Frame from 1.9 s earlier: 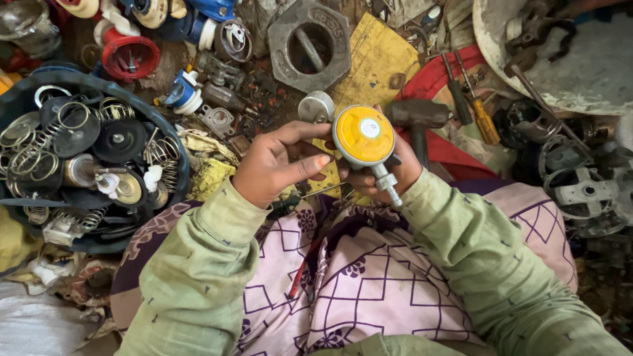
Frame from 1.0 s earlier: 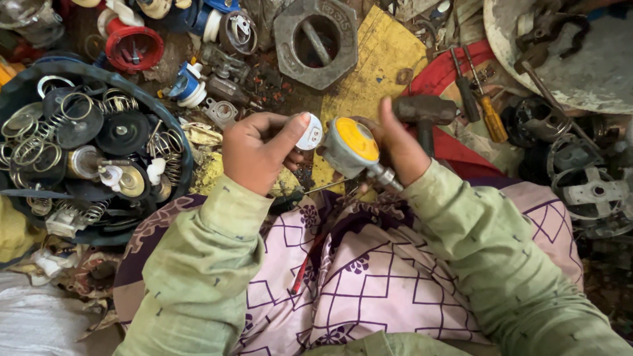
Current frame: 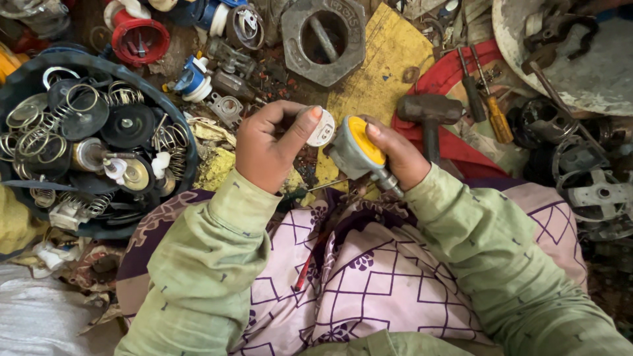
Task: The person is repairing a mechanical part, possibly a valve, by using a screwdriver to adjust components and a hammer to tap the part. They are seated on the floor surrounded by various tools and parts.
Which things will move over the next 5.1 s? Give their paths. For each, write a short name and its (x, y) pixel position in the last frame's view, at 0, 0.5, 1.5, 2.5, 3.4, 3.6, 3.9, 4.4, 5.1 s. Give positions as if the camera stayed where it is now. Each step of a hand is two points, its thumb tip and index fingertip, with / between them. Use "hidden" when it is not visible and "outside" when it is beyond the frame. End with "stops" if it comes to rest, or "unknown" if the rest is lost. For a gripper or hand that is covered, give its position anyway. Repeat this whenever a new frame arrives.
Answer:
gas regulator with yellow cap and gauge: (356, 147) (342, 148) (303, 130) (277, 129) (266, 127) (289, 131) (292, 130) (283, 135) (281, 134)
yellow-handled screwdriver: (491, 101) (491, 101) (491, 101) (491, 101) (493, 111) (484, 94) (439, 117) (331, 171) (327, 168)
left hand: (315, 115)/(314, 115) (301, 114)/(326, 106) (235, 80)/(269, 87) (213, 78)/(241, 87) (197, 81)/(221, 96) (239, 78)/(260, 103) (260, 77)/(288, 92) (252, 79)/(276, 103) (247, 81)/(268, 113)
right hand: (372, 126)/(342, 133) (377, 114)/(332, 131) (344, 167)/(350, 169) (368, 171)/(367, 169) (482, 102)/(499, 90) (481, 96)/(495, 89) (524, 68)/(528, 62) (337, 184)/(331, 185) (330, 173)/(323, 188)

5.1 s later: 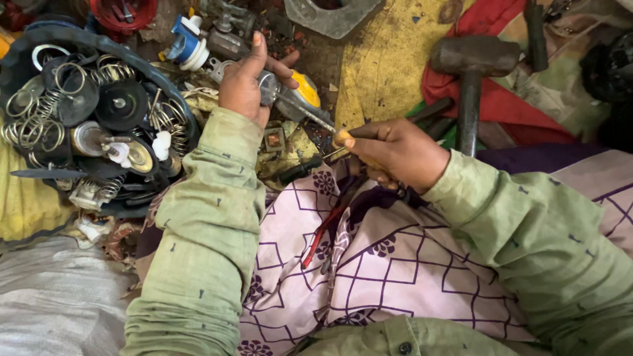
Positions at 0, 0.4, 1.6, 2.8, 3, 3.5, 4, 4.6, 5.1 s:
yellow-handled screwdriver: (342, 136) (344, 136) (347, 138) (351, 115) (347, 123) (347, 143) (350, 131) (350, 126) (344, 130)
left hand: (253, 37)/(280, 73) (254, 36)/(283, 73) (260, 41)/(283, 75) (256, 41)/(276, 73) (254, 39)/(276, 74) (266, 38)/(282, 67) (267, 42)/(283, 71) (270, 39)/(287, 69) (258, 41)/(275, 66)
right hand: (348, 140)/(343, 156) (352, 140)/(346, 154) (347, 149)/(350, 149) (375, 117)/(364, 91) (366, 132)/(358, 121) (353, 134)/(346, 157) (348, 138)/(356, 126) (354, 142)/(361, 120) (352, 131)/(346, 129)

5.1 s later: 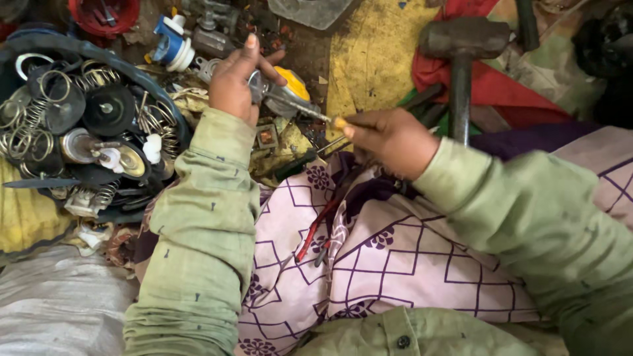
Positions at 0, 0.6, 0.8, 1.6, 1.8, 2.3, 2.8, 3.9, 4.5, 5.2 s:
gas regulator with yellow cap and gauge: (285, 93) (284, 94) (283, 94) (278, 92) (281, 92) (279, 92) (281, 95) (280, 94) (287, 94) (302, 96)
yellow-handled screwdriver: (338, 124) (337, 129) (334, 117) (330, 117) (330, 134) (336, 114) (331, 118) (337, 112) (342, 138) (336, 128)
left hand: (246, 39)/(265, 63) (246, 40)/(263, 66) (245, 38)/(263, 69) (236, 40)/(254, 74) (240, 37)/(258, 71) (239, 38)/(260, 72) (239, 39)/(259, 71) (238, 39)/(258, 70) (256, 40)/(274, 72) (292, 51)/(305, 89)
right hand: (345, 124)/(340, 122) (345, 134)/(334, 130) (343, 142)/(342, 108) (355, 120)/(349, 89) (342, 123)/(330, 143) (371, 98)/(345, 109) (357, 122)/(340, 103) (366, 101)/(348, 102) (339, 143)/(350, 137) (330, 138)/(342, 131)

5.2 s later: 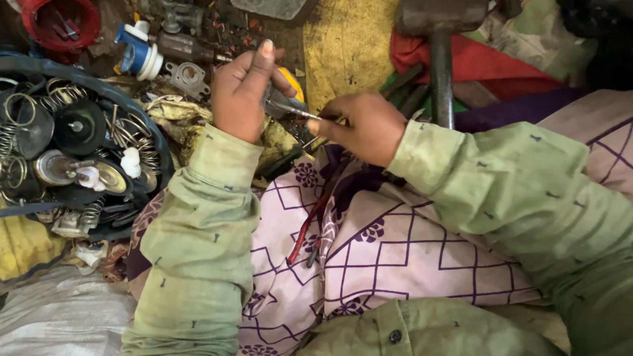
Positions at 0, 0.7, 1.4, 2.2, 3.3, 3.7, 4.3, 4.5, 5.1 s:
gas regulator with yellow cap and gauge: (282, 92) (293, 95) (290, 90) (265, 85) (269, 84) stops
yellow-handled screwdriver: (321, 121) (325, 118) (329, 96) (319, 85) (322, 110) (321, 109) (319, 110) (322, 107) (328, 116)
left hand: (264, 46)/(284, 83) (290, 61)/(301, 92) (296, 68)/(290, 68) (248, 33)/(253, 40) (227, 27)/(255, 57) (227, 27)/(254, 59) (228, 29)/(255, 59) (229, 29)/(254, 59) (235, 31)/(261, 64)
right hand: (316, 131)/(329, 122) (317, 130)/(336, 114) (313, 107)/(320, 91) (327, 112)/(317, 87) (322, 116)/(311, 106) (323, 116)/(311, 104) (324, 114)/(312, 104) (329, 109)/(315, 103) (328, 116)/(334, 133)

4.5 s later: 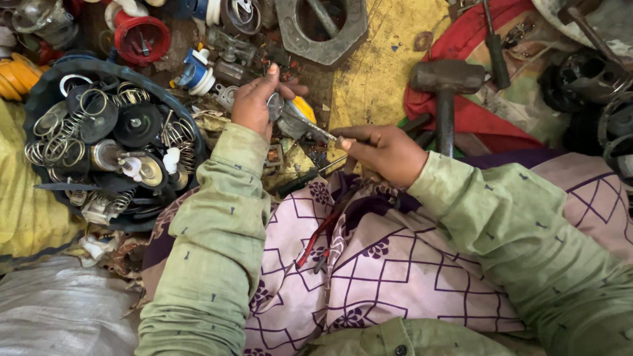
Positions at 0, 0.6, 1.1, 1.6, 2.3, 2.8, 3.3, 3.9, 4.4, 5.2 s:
yellow-handled screwdriver: (338, 141) (341, 150) (340, 147) (344, 142) (346, 146) (343, 141) (339, 151) (335, 156) (336, 142) (342, 151)
left hand: (269, 66)/(284, 93) (273, 69)/(290, 98) (267, 69)/(283, 95) (278, 89)/(295, 80) (281, 91)/(300, 88) (274, 91)/(292, 89) (275, 96)/(293, 97) (273, 99)/(295, 101) (269, 93)/(290, 90) (273, 96)/(292, 95)
right hand: (345, 143)/(332, 137) (342, 150)/(345, 166) (348, 162)/(341, 142) (356, 159)/(347, 137) (361, 145)/(345, 149) (351, 153)/(343, 121) (350, 163)/(342, 147) (349, 166)/(334, 154) (352, 161)/(343, 121) (356, 142)/(343, 162)

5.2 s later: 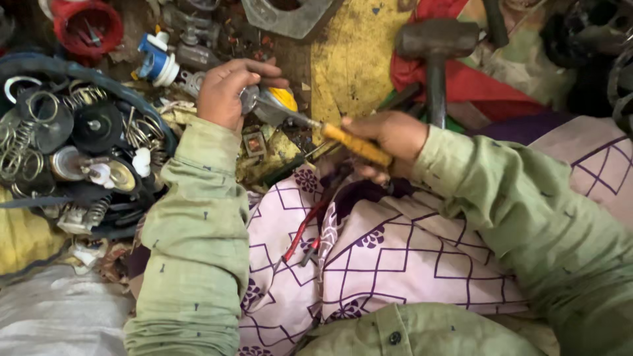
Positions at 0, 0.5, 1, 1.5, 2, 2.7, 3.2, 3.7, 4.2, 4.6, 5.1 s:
gas regulator with yellow cap and gauge: (274, 106) (283, 108) (276, 107) (274, 103) (276, 104) (276, 106) (278, 107) (292, 113) (279, 110) (269, 103) (270, 103)
yellow-handled screwdriver: (329, 131) (333, 143) (326, 135) (322, 140) (326, 132) (327, 130) (333, 143) (321, 131) (317, 141) (333, 120) (310, 154)
left hand: (250, 77)/(271, 74) (273, 83)/(294, 82) (254, 75)/(274, 73) (244, 65)/(268, 63) (239, 52)/(263, 81) (243, 52)/(264, 83) (253, 55)/(270, 86) (285, 71)/(295, 102) (263, 60)/(279, 96) (238, 76)/(259, 59) (240, 72)/(255, 86)
right hand: (343, 120)/(332, 142) (331, 145)/(340, 145) (326, 150)/(328, 137) (329, 147)/(316, 138) (336, 136)/(324, 137) (334, 135)/(324, 125) (327, 143)/(333, 140) (323, 138)/(330, 140) (316, 146)/(326, 131) (313, 122)/(311, 113) (313, 164)/(302, 142)

